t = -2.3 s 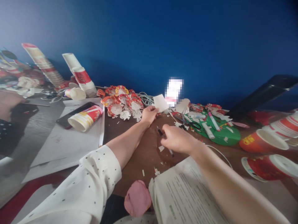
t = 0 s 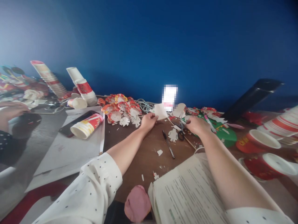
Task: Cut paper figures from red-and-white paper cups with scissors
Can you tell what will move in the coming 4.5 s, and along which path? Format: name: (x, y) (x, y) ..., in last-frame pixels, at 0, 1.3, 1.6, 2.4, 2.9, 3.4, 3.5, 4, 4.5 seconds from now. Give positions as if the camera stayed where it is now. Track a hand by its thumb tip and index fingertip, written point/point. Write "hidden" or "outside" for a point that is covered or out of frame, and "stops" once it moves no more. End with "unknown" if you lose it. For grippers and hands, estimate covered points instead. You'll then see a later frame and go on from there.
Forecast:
white square paper piece: (161, 111) (161, 113) (161, 113) (160, 135) (161, 141) stops
white cut-out paper figure: (173, 134) (172, 135) (172, 134) (167, 124) (162, 135) (159, 136) stops
left hand: (158, 116)/(157, 118) (158, 118)/(157, 119) (158, 119)/(157, 120) (156, 133)/(154, 139) (159, 130)/(158, 131) (157, 131)/(155, 132) (157, 131)/(155, 133) (158, 133)/(156, 134) (158, 134)/(156, 136)
right hand: (186, 125)/(186, 125) (175, 138)/(178, 137) (176, 137)/(178, 135) (171, 124)/(175, 128) (161, 132)/(169, 137) (166, 137)/(174, 142) (166, 137)/(173, 142) (165, 137)/(167, 139) (161, 138)/(165, 139)

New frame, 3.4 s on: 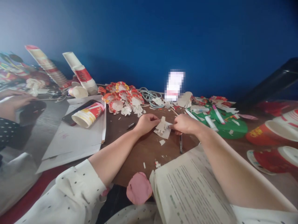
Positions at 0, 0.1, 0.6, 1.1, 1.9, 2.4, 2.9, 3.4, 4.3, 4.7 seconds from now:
white square paper piece: (163, 131) (164, 132) (163, 130) (163, 130) (163, 117) (162, 118) stops
white cut-out paper figure: (162, 126) (162, 126) (163, 127) (163, 127) (164, 115) stops
left hand: (160, 120)/(158, 122) (161, 121)/(158, 123) (161, 123)/(159, 125) (161, 124)/(159, 126) (161, 115)/(159, 118) (160, 112)/(158, 115) (162, 114)/(158, 118) stops
right hand: (170, 127)/(177, 132) (169, 128)/(177, 133) (168, 127)/(170, 129) (164, 128)/(168, 129) (164, 113)/(167, 115) (163, 113)/(166, 117) stops

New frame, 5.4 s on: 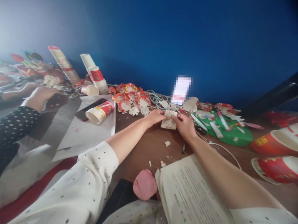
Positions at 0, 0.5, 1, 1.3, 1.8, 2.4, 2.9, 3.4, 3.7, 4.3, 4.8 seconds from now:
white square paper piece: (169, 121) (169, 120) (169, 120) (168, 120) (168, 121) (169, 127) (170, 128) stops
black and clear pen: (184, 146) (184, 146) (184, 146) (184, 146) (184, 146) (184, 146) (184, 146) (184, 146) (188, 140) (187, 143) (199, 107)
white cut-out paper figure: (169, 119) (170, 118) (170, 118) (169, 118) (169, 119) (170, 122) (171, 124) stops
left hand: (172, 118)/(170, 118) (171, 116)/(170, 116) (171, 116)/(169, 116) (171, 116)/(168, 117) (170, 118)/(168, 118) (168, 123)/(166, 121) (167, 123)/(167, 123) unknown
right hand: (171, 115)/(174, 121) (171, 115)/(174, 121) (171, 115)/(174, 121) (170, 116)/(173, 120) (171, 117)/(172, 120) (171, 124)/(173, 117) (171, 125)/(175, 114) (172, 126)/(172, 116) (193, 134)/(184, 129) (195, 136)/(191, 140) (188, 109)/(188, 110)

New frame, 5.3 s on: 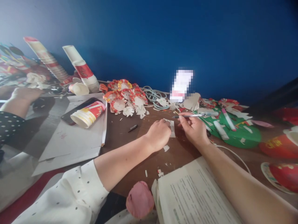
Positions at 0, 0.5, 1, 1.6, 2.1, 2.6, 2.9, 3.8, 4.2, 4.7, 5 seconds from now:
black and clear pen: (192, 116) (189, 117) (188, 117) (187, 118) (187, 118) (187, 118) (187, 118) (188, 120) (187, 121) (188, 124) (187, 125)
right hand: (179, 116)/(178, 116) (179, 118)/(178, 119) (178, 119)/(177, 120) (177, 120)/(176, 122) (177, 120)/(176, 121) (178, 120)/(176, 121) (178, 120)/(177, 121) (180, 122)/(179, 123) (180, 122)/(180, 124) (179, 125)/(178, 126) (179, 126)/(179, 127)

